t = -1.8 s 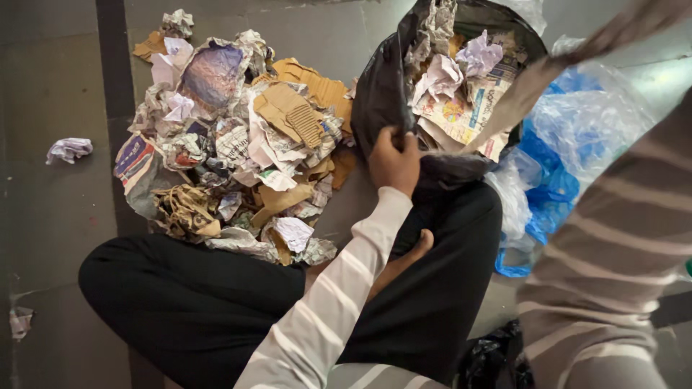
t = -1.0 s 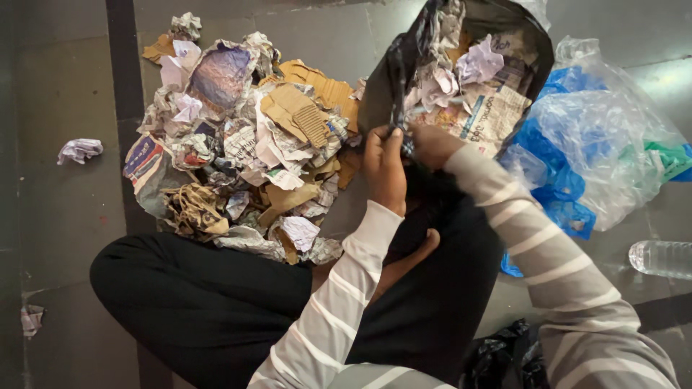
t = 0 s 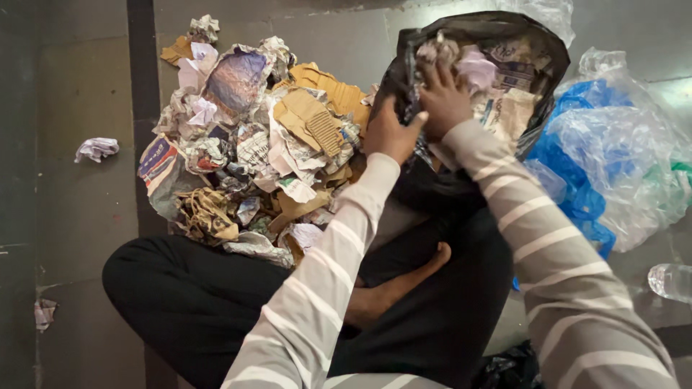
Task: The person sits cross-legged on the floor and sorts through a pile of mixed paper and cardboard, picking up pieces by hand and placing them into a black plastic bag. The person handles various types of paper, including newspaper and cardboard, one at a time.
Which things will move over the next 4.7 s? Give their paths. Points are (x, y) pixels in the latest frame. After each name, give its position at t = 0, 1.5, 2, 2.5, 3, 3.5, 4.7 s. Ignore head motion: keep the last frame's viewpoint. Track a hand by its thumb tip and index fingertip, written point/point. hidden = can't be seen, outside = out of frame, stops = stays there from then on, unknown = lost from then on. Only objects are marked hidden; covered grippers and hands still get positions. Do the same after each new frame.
black plastic bag: (476, 106) (465, 107) (484, 120) (490, 104) stops
long newspaper piece: (508, 113) (517, 128) (517, 149) (493, 145) stops
ribbed cardboard piece: (309, 120) (309, 120) (309, 120) (309, 120) (309, 120) (322, 122) (387, 157)
blue and red printed paper piece: (160, 171) (160, 171) (160, 171) (160, 171) (160, 171) (175, 162) (174, 139)
left hand: (430, 109)/(392, 90) (487, 157)/(510, 126) (481, 176)/(497, 139) (507, 199)/(486, 184) (470, 238)/(474, 212) (178, 166)/(155, 163) (168, 159)/(157, 144)
right hand: (424, 115)/(418, 87) (554, 153)/(550, 146) (604, 203)/(604, 199) (536, 109)/(539, 94) (492, 88)/(516, 59) (327, 154)/(328, 131) (404, 196)/(409, 175)

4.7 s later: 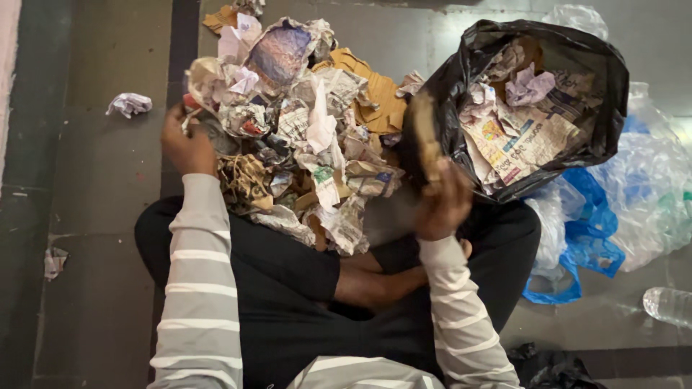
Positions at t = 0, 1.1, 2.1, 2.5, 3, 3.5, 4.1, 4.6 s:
ribbed cardboard piece: (428, 140) (512, 108) (512, 108) (512, 108) (512, 108) (512, 108) hidden hidden
blue and red printed paper piece: (200, 99) (251, 101) (492, 168) (520, 124) (513, 124) (513, 124) (513, 124) hidden
crumpled newspaper piece: (373, 178) (373, 178) (373, 178) (373, 178) (371, 178) (399, 177) (575, 110) (521, 114)
left hand: (195, 118)/(186, 101) (239, 119)/(228, 103) (328, 183)/(323, 172) (324, 182)/(321, 172) (325, 187)/(312, 161) (318, 195)/(321, 181) (326, 178)/(320, 171) (328, 180)/(322, 175)
right hand: (434, 183)/(443, 162) (398, 184)/(402, 165) (513, 182)/(536, 177) (563, 121)/(606, 112) (363, 204)/(366, 166) (406, 192)/(414, 174) (560, 138)/(615, 124) (468, 105)/(470, 90)

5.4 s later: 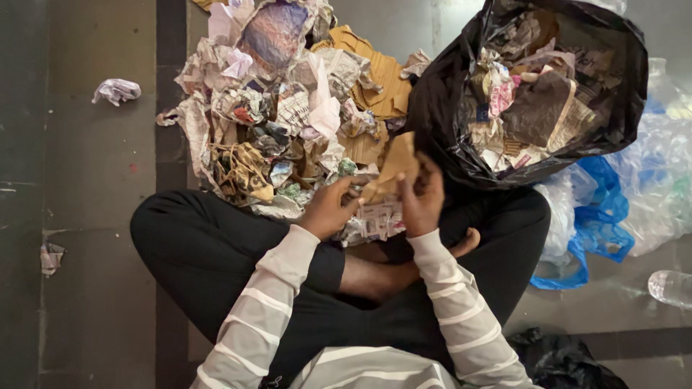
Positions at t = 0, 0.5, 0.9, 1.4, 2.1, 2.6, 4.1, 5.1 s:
brown cardboard strip: (394, 169) (377, 215) (385, 210) (597, 100) (548, 69) stops
pink printed newspaper scrap: (378, 219) (365, 218) (364, 214) (562, 82) (532, 58) stops
crumpled lilac-white paper wad: (343, 214) (343, 214) (343, 214) (343, 214) (343, 214) (343, 214) (345, 200) (365, 178)
small crumpled newspaper scrap: hidden hidden hidden hidden (359, 166) (374, 157) (383, 141) (383, 141)
left hand: (363, 204)/(363, 182) (359, 213)/(354, 200) (355, 203)/(350, 193) (356, 191)/(354, 185) (343, 174)/(339, 166) (336, 176)/(331, 163) (329, 167)/(325, 158) (354, 186)/(348, 167)
right hand: (402, 176)/(416, 158) (383, 217)/(396, 191) (390, 211)/(392, 183) (574, 105)/(613, 85) (361, 193)/(368, 166) (390, 181)/(392, 167) (352, 214)/(347, 187) (371, 193)/(378, 169)

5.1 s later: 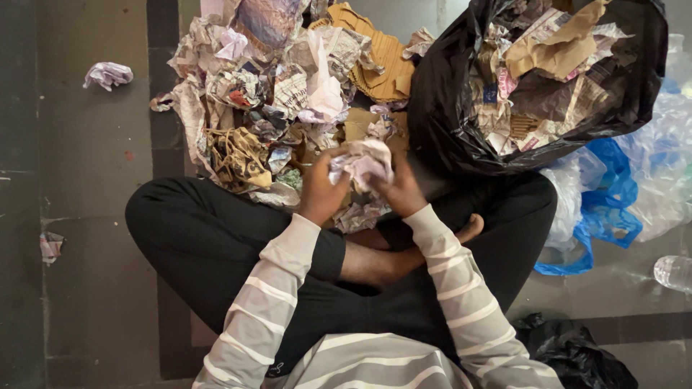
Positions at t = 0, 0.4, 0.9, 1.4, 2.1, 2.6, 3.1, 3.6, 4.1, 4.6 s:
crumpled lilac-white paper wad: (362, 164) (357, 178) (352, 176) (367, 171) (509, 110) (548, 7) hidden hidden hidden hidden
flat torn cardboard piece: (374, 128) (374, 128) (374, 128) (374, 128) (374, 128) (374, 128) (374, 128) (374, 128) (374, 128) (381, 152)
small crumpled newspaper scrap: (381, 122) (381, 122) (381, 122) (381, 122) (381, 122) (381, 122) (381, 122) (381, 122) (381, 122) (368, 148)
left hand: (351, 173)/(345, 153) (345, 178)/(340, 159) (347, 173)/(340, 157) (356, 175)/(351, 161) (352, 162)/(364, 155) (364, 174)/(365, 165) (363, 175)/(364, 166) (361, 172)/(361, 165) (339, 157)/(340, 152) (357, 152)/(356, 123)
right hand: (369, 180)/(376, 155) (376, 199)/(377, 183) (363, 193)/(364, 185) (379, 189)/(391, 148) (507, 116)/(504, 99) (531, 25)/(553, 15) (560, 31)/(574, 22) outside (466, 111)/(465, 112) (368, 169)/(377, 131)

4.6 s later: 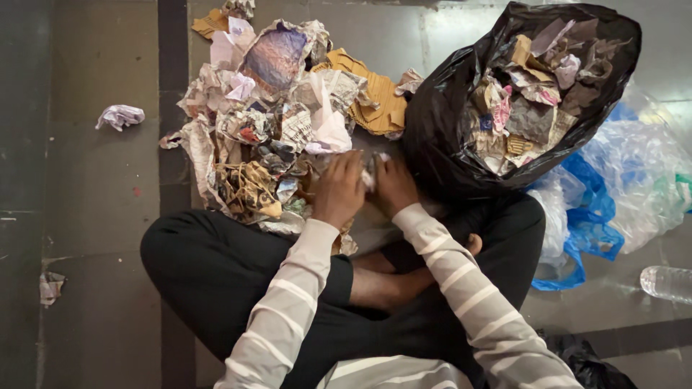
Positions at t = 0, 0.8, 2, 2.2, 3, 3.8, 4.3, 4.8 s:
flat torn cardboard piece: (384, 171) (394, 191) (490, 81) stops
small crumpled newspaper scrap: (371, 173) (428, 208) (574, 65) hidden hidden hidden hidden hidden
small white paper ball: hidden hidden (389, 188) (383, 181) (505, 102) (566, 42) hidden hidden
left hand: (360, 177)/(359, 150) (354, 159)/(351, 155) (402, 188)/(388, 182) (391, 171)/(386, 170) (336, 151)/(365, 151) (333, 149)/(360, 150) (324, 150)/(350, 150) (305, 155)/(330, 154)
right hand: (369, 193)/(376, 157) (413, 197)/(429, 187) (562, 67)/(587, 62) (553, 84)/(580, 73) (485, 113)/(522, 100) (558, 45)/(568, 33) (387, 81)/(392, 63) (338, 157)/(329, 132)

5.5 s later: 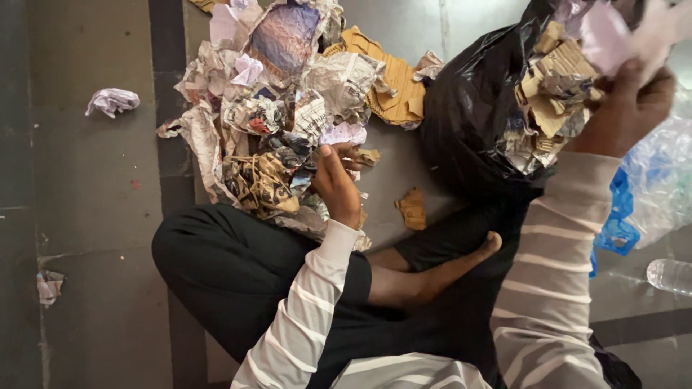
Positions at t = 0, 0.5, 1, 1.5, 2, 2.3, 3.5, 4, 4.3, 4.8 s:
pale pink-white paper sheet: (638, 38) (610, 65) (610, 65) (610, 65) (610, 65) (610, 65) (610, 65) hidden hidden hidden
large corrugated cardboard piece: (390, 82) (390, 82) (390, 71) (391, 73) (386, 151) (389, 167) (410, 158) (639, 64) (568, 86) (546, 71)
crumpled newspaper ball: (344, 84) (344, 84) (344, 84) (344, 84) (353, 126) (353, 153) (312, 120) (322, 115) (324, 110) (371, 148)
left hand: (325, 148)/(350, 150) (330, 147)/(352, 145) (235, 103)/(255, 96) (282, 102)/(292, 100) (379, 161)/(355, 118) (355, 162)/(355, 126) (306, 132)/(299, 118) (316, 139)/(305, 119) (317, 141)/(308, 122) (343, 164)/(346, 145)
right hand: (629, 69)/(634, 70) (552, 100)/(565, 89) (382, 117)/(398, 79) (388, 116)/(385, 84) (369, 192)/(379, 161) (362, 211)/(364, 184) (424, 200)/(430, 187) (634, 130)/(669, 119) (555, 131)/(607, 119) (507, 85)/(526, 57)

